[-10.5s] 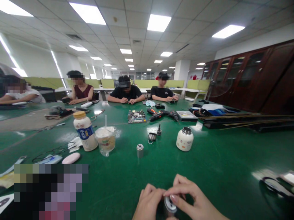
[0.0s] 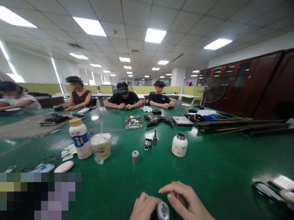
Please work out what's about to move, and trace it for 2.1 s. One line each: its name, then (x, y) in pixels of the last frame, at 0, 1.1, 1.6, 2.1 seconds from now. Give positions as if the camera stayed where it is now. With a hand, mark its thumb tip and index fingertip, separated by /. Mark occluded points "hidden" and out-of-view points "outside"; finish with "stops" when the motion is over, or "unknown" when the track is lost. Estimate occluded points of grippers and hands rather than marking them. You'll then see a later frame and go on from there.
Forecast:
right hand: (167, 194)/(164, 201) (161, 210)/(160, 210) (168, 183)/(166, 180) (164, 197)/(161, 199)

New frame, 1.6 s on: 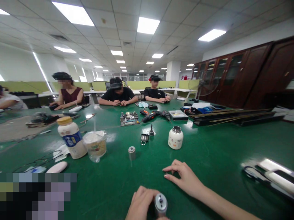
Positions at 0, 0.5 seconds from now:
right hand: (164, 175)/(162, 172) (160, 188)/(157, 191)

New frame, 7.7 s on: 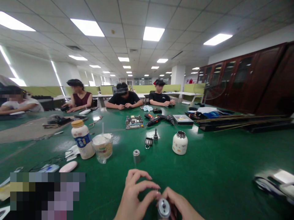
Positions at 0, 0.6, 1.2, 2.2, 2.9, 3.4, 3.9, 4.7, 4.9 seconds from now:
left hand: (157, 190)/(159, 188) (162, 210)/(167, 185) (158, 188)/(157, 170) (161, 205)/(165, 182) (147, 181)/(147, 169) (165, 208)/(164, 188) (158, 198)/(157, 169) (160, 204)/(163, 172) (166, 213)/(167, 176)

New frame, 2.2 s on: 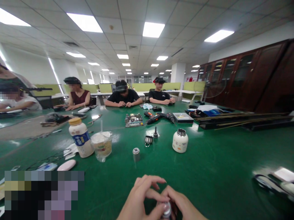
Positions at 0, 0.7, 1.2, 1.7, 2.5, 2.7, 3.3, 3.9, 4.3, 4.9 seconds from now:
left hand: (161, 204)/(165, 181) (147, 179)/(147, 167) (165, 207)/(164, 187) (158, 197)/(157, 168) (160, 203)/(163, 171) (166, 212)/(167, 175) (151, 183)/(149, 167) (163, 210)/(165, 175) (163, 205)/(163, 174) (159, 190)/(155, 172)
right hand: outside/(164, 208) outside/(159, 205) outside/(164, 207) outside/(162, 206) outside/(163, 208) outside/(163, 207) outside/(156, 208) outside/(153, 208) outside/(156, 212) outside/(157, 213)

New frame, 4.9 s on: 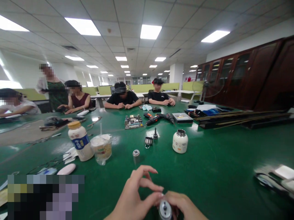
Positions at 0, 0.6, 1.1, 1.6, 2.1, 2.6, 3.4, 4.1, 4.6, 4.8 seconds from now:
silver cylindrical motor: (165, 211) (166, 213) (167, 211) (167, 214) (167, 215) (168, 217) (166, 214) (168, 216) (166, 212) (168, 216)
left hand: (160, 193)/(156, 175) (165, 205)/(161, 184) (164, 212)/(164, 192) (162, 212)/(163, 190) (165, 211)/(158, 173) (161, 209)/(168, 179) (155, 186)/(152, 172) (162, 213)/(169, 197) (165, 218)/(167, 188) (164, 211)/(166, 189)
right hand: outside/(159, 217) outside outside/(160, 217) outside/(162, 219) outside/(158, 219) outside/(160, 218) outside/(155, 212) outside/(157, 214) stops

